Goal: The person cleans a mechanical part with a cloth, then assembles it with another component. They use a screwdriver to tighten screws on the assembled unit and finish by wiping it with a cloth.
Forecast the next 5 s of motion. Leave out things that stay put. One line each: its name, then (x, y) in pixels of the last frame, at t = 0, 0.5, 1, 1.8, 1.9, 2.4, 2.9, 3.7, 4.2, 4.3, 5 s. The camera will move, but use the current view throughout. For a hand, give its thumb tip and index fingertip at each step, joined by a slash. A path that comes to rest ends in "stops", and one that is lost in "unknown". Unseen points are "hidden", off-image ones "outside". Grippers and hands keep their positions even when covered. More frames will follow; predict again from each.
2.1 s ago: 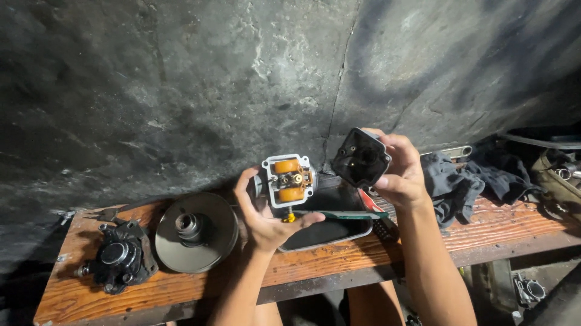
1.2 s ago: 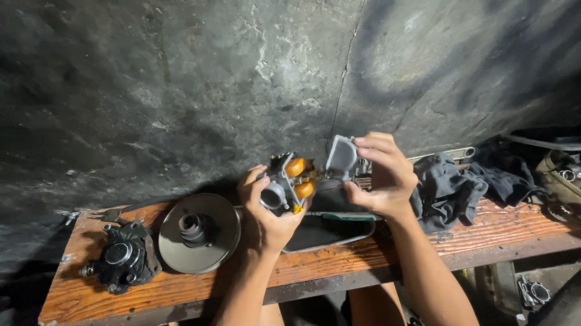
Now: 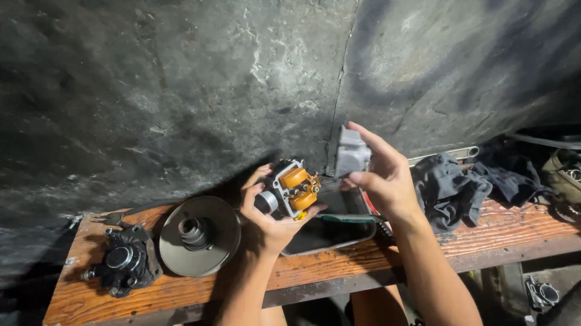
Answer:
gray metal carburetor float bowl: (352, 155) (323, 177) (315, 177) (322, 186) (320, 187) (321, 189) (317, 179) (340, 182) (342, 187) (341, 187) (330, 190)
left hand: (320, 203)/(260, 184) (310, 196)/(260, 183) (309, 201)/(274, 180) (319, 201)/(282, 173) (317, 203)/(280, 176) (319, 206)/(280, 184) (311, 197)/(268, 181) (320, 205)/(270, 183) (321, 208)/(276, 180) (320, 206)/(277, 178) (324, 210)/(285, 182)
right hand: (350, 177)/(352, 128) (318, 203)/(337, 155) (312, 200)/(324, 152) (332, 199)/(319, 168) (330, 201)/(318, 170) (323, 206)/(318, 179) (335, 185)/(321, 197) (331, 207)/(351, 156) (333, 211)/(342, 163) (333, 208)/(341, 164) (327, 209)/(330, 173)

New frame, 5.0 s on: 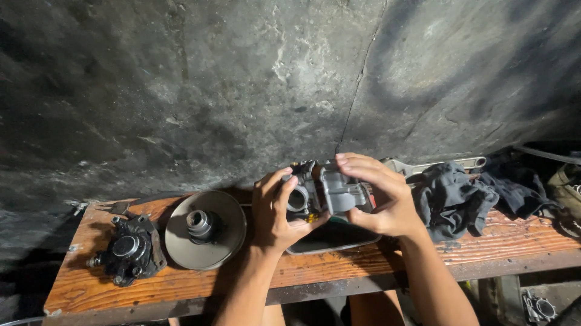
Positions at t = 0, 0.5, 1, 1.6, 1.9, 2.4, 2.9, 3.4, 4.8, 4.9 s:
carburetor body with orange floats and yellow knob: (301, 189) (301, 189) (300, 192) (301, 192) (301, 191) (302, 190) (298, 182) (302, 183) (306, 202) (307, 202)
gray metal carburetor float bowl: (341, 189) (337, 188) (341, 187) (342, 190) (352, 187) (341, 187) (335, 173) (343, 163) (352, 194) (355, 195)
left hand: (333, 209)/(297, 178) (331, 206)/(298, 178) (327, 205)/(292, 184) (329, 208)/(298, 185) (328, 205)/(297, 180) (335, 210)/(295, 176) (334, 214)/(285, 160) (330, 204)/(288, 158) (312, 218)/(312, 216) (314, 216)/(315, 214)
right hand: (337, 207)/(343, 172) (334, 202)/(335, 173) (335, 199)/(337, 171) (337, 203)/(342, 176) (347, 201)/(355, 171) (337, 203)/(339, 170) (319, 202)/(336, 137) (351, 170)/(347, 135) (338, 225)/(338, 162) (345, 224)/(341, 167)

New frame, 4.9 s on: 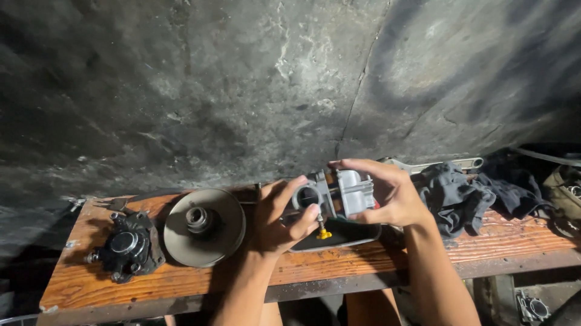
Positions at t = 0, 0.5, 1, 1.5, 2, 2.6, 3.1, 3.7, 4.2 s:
carburetor body with orange floats and yellow knob: (309, 198) (314, 192) (318, 193) (317, 193) (315, 193) (306, 191) (310, 195) (316, 209) (324, 192)
gray metal carburetor float bowl: (356, 192) (356, 183) (357, 182) (359, 179) (351, 187) (342, 185) (320, 187) (317, 180) (331, 162)
left hand: (315, 213)/(318, 210) (324, 210)/(328, 200) (323, 208)/(327, 201) (323, 212)/(325, 198) (324, 212)/(327, 195) (337, 208)/(309, 172) (343, 213)/(308, 160) (325, 206)/(316, 176) (342, 227)/(293, 143)
right hand: (346, 220)/(343, 164) (349, 211)/(346, 159) (344, 213)/(340, 162) (352, 207)/(348, 158) (347, 214)/(343, 154) (327, 213)/(333, 152) (334, 188)/(322, 156) (312, 242)/(330, 150) (317, 221)/(342, 139)

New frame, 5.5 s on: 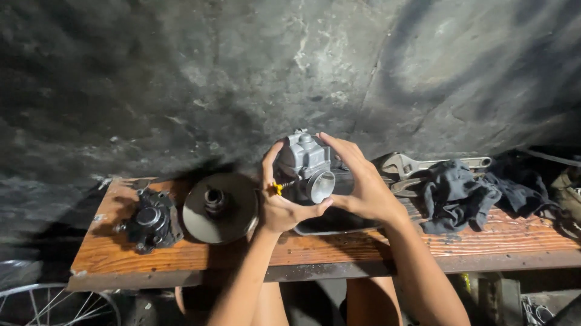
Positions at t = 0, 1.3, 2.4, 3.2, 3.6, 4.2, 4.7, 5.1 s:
carburetor body with orange floats and yellow knob: (309, 178) (207, 260) (258, 218) (257, 220) (220, 235) (217, 239) (231, 235) (208, 246)
gray metal carburetor float bowl: (305, 153) (193, 246) (264, 206) (261, 208) (224, 220) (217, 223) (240, 209) (212, 233)
left hand: (329, 200)/(279, 140) (234, 254)/(169, 260) (263, 227)/(260, 201) (279, 223)/(250, 212) (245, 238)/(208, 225) (248, 248)/(192, 228) (255, 266)/(171, 211) (196, 226)/(181, 207)
right hand: (314, 209)/(323, 136) (247, 210)/(246, 202) (294, 214)/(286, 217) (278, 216)/(287, 212) (237, 233)/(231, 194) (226, 256)/(233, 204) (248, 242)/(242, 185) (206, 265)/(218, 214)

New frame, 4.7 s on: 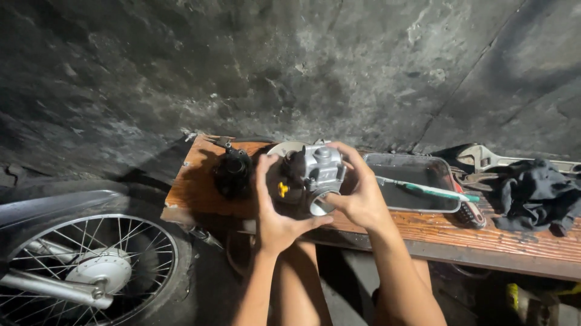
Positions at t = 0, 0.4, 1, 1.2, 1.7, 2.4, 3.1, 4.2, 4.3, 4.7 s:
carburetor body with orange floats and yellow knob: (312, 188) (295, 192) (273, 184) (272, 183) (282, 184) (318, 186) (335, 189) (339, 196) stops
gray metal carburetor float bowl: (323, 166) (299, 182) (279, 194) (278, 193) (288, 193) (322, 195) (344, 199) (348, 205) stops
screwdriver with red and black star-patterned handle: (467, 207) (467, 207) (467, 207) (467, 207) (467, 207) (467, 207) (467, 207) (468, 205) (466, 203) (543, 188)
left hand: (333, 217)/(268, 157) (291, 172)/(270, 158) (264, 176)/(257, 181) (262, 175)/(256, 181) (282, 180)/(264, 164) (324, 179)/(303, 160) (342, 178)/(328, 167) (342, 189)/(333, 178) (342, 188)/(334, 179) (346, 188)/(338, 178)
right hand: (322, 199)/(326, 146) (289, 209)/(310, 164) (304, 192)/(308, 178) (300, 185)/(310, 172) (321, 173)/(317, 170) (360, 183)/(372, 201) (367, 193)/(363, 191) (449, 220)/(477, 198) (449, 215)/(472, 198) (534, 198)/(571, 182)

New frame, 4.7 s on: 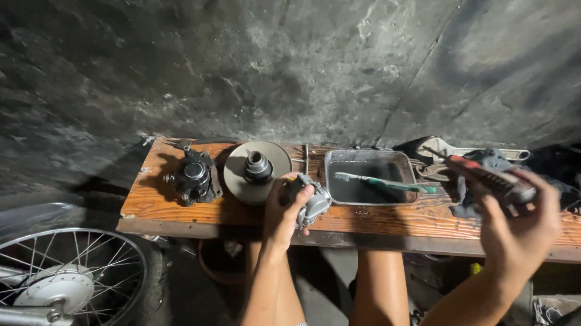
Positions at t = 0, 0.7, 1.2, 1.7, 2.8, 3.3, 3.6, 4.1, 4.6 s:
screwdriver with red and black star-patterned handle: (490, 178) (368, 149) (362, 147) (364, 149) (365, 152) (354, 147) (348, 154) (345, 162) (357, 155)
right hand: (483, 188)/(515, 171) (372, 149)/(378, 111) (360, 149)/(367, 111) (363, 151)/(370, 112) (362, 159)/(368, 115) (337, 161)/(360, 109) (353, 149)/(356, 123) (344, 151)/(367, 139) (339, 151)/(352, 130)

